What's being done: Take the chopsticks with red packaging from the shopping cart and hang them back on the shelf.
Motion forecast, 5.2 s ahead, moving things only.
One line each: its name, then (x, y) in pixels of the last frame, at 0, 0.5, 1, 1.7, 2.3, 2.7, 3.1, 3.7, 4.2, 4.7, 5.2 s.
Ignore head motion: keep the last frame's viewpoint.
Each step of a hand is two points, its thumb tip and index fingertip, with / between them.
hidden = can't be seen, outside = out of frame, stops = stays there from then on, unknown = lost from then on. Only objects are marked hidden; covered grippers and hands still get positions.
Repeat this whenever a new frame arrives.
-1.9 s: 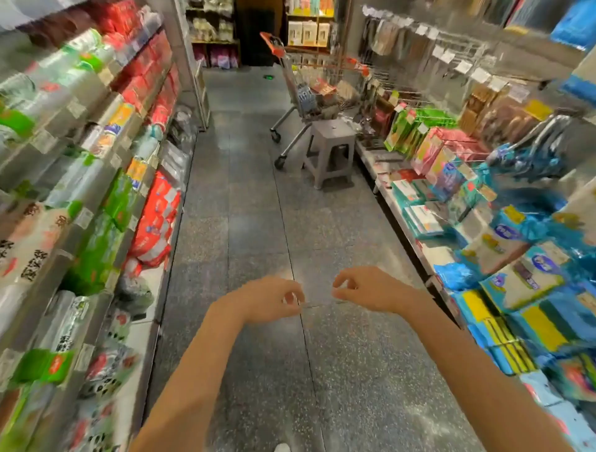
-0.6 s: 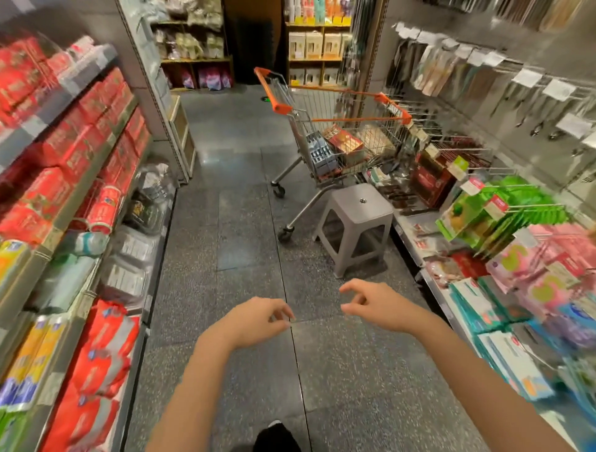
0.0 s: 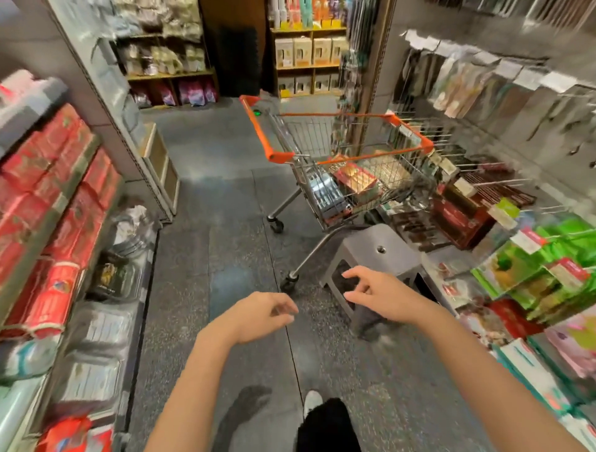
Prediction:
red chopstick pack: (356, 178) (356, 178) (356, 178) (356, 178) (356, 178) (349, 173) (340, 161) (315, 166) (312, 172) (311, 172) (330, 134)
red chopstick pack: hidden hidden hidden hidden hidden hidden (357, 149) (343, 162) (341, 176) (344, 164) (370, 120)
left hand: (293, 316)/(298, 312) (304, 179)/(309, 181) (308, 121)/(311, 124) (321, 136)/(324, 137) (318, 155)/(320, 157) (320, 156)/(322, 157) (320, 148)/(321, 153) (317, 152)/(314, 155) (315, 158)/(311, 160) (315, 159)/(312, 161) (330, 117)/(328, 115)
right hand: (344, 292)/(339, 274) (334, 184)/(333, 177) (332, 139)/(334, 139) (343, 153)/(347, 153) (343, 179)/(357, 162) (344, 181)/(354, 156) (332, 160)/(350, 145) (342, 162)/(349, 161) (338, 175)/(359, 175) (341, 162)/(355, 163) (368, 113)/(375, 121)

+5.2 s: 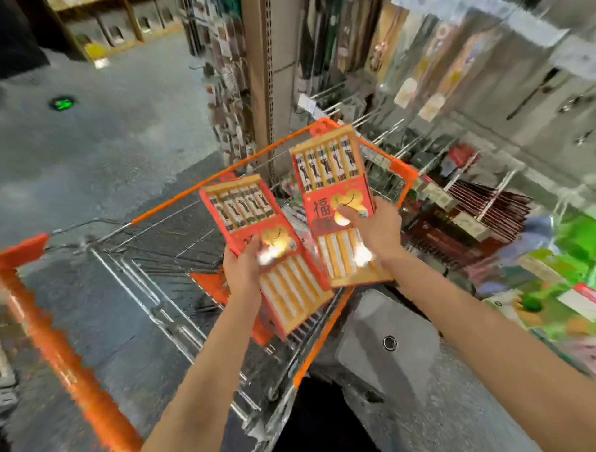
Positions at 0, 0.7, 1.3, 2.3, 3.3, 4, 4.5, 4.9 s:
red chopstick pack: (266, 252) outside hidden hidden hidden hidden hidden hidden
red chopstick pack: (341, 207) outside hidden hidden hidden hidden hidden hidden
left hand: (259, 235)/(253, 232) outside unknown
right hand: (339, 204)/(352, 206) outside unknown

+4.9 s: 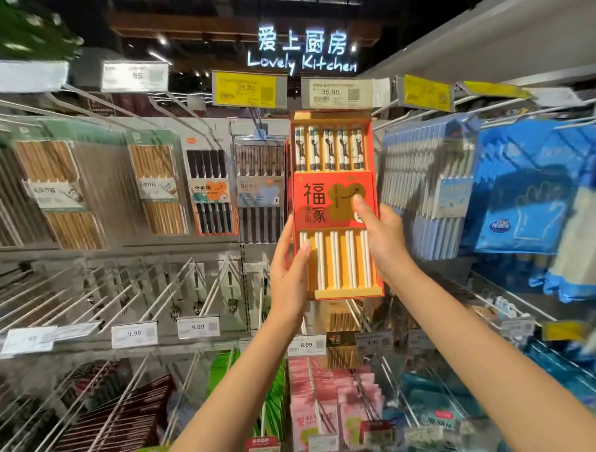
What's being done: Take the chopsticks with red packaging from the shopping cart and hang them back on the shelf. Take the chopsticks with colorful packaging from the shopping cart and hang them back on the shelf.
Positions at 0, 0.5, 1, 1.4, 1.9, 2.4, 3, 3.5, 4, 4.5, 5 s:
red chopstick pack: (336, 205) (340, 207) (334, 195) (322, 197) (290, 205) stops
left hand: (309, 244)/(295, 216) (313, 244)/(297, 218) (307, 223)/(293, 204) (291, 268)/(289, 254) (146, 398)/(155, 384) outside unknown
right hand: (354, 195)/(351, 194) (357, 200)/(353, 199) (339, 221)/(342, 224) (330, 251)/(342, 256) (217, 312)/(213, 312) outside outside outside outside outside outside

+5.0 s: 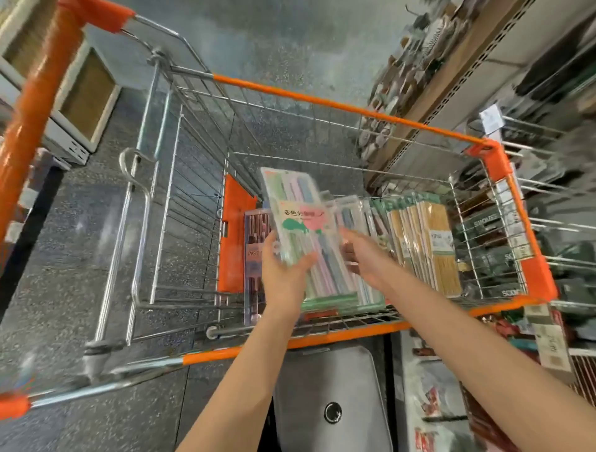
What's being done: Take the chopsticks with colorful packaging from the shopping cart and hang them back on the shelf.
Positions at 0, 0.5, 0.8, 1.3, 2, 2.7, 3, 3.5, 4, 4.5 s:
pastel multicolor chopstick pack: (306, 239) (284, 249) (284, 250) (283, 249) (576, 315) hidden hidden hidden hidden hidden
pastel multicolor chopstick pack: (357, 244) (348, 252) (347, 251) (355, 235) outside hidden hidden hidden hidden hidden
left hand: (315, 254)/(280, 230) (294, 257)/(260, 241) (294, 257)/(258, 242) (297, 259)/(260, 246) outside/(533, 287) unknown
right hand: (337, 228)/(332, 235) (338, 278)/(376, 281) (348, 276)/(396, 269) (360, 242)/(382, 249) outside unknown

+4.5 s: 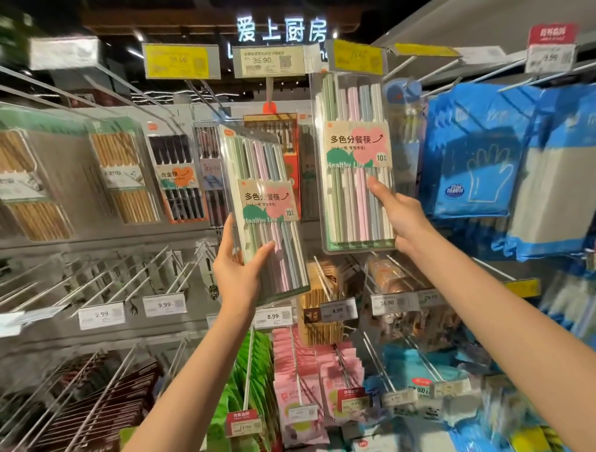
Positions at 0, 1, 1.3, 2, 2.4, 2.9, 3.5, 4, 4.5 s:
pastel multicolor chopstick pack: (264, 211) (277, 209) (305, 208) (348, 169) (346, 169) (332, 168) (315, 172) hidden hidden
pastel multicolor chopstick pack: (356, 158) (335, 164) (334, 156) hidden hidden hidden hidden hidden hidden
left hand: (273, 243)/(231, 213) (285, 238)/(245, 206) (303, 243)/(272, 211) (328, 202)/(309, 179) (328, 190)/(311, 175) (323, 241)/(310, 225) (191, 405)/(195, 387) outside outside
right hand: (368, 174)/(363, 187) (346, 206)/(362, 222) (330, 220)/(325, 233) (376, 199)/(374, 223) (372, 185)/(369, 207) (355, 189)/(361, 208) (232, 307)/(232, 316) outside outside

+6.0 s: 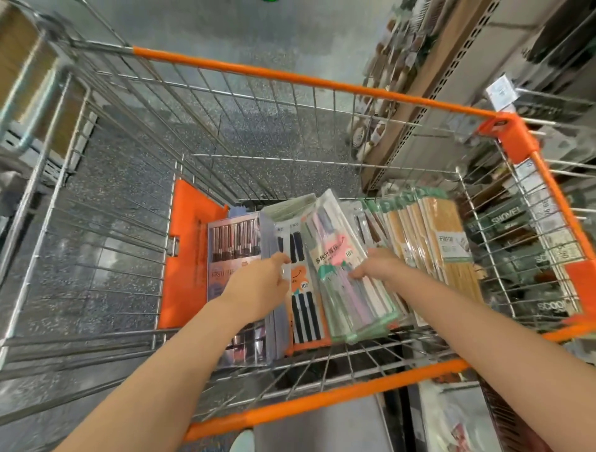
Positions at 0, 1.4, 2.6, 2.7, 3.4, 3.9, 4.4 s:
pastel multicolor chopstick pack: (346, 266) (279, 223) (504, 201) outside hidden hidden hidden
left hand: (281, 273)/(288, 255) (263, 257)/(262, 229) (491, 283)/(430, 118) outside/(583, 109) unknown
right hand: (347, 275)/(363, 253) (339, 291)/(369, 289) unknown

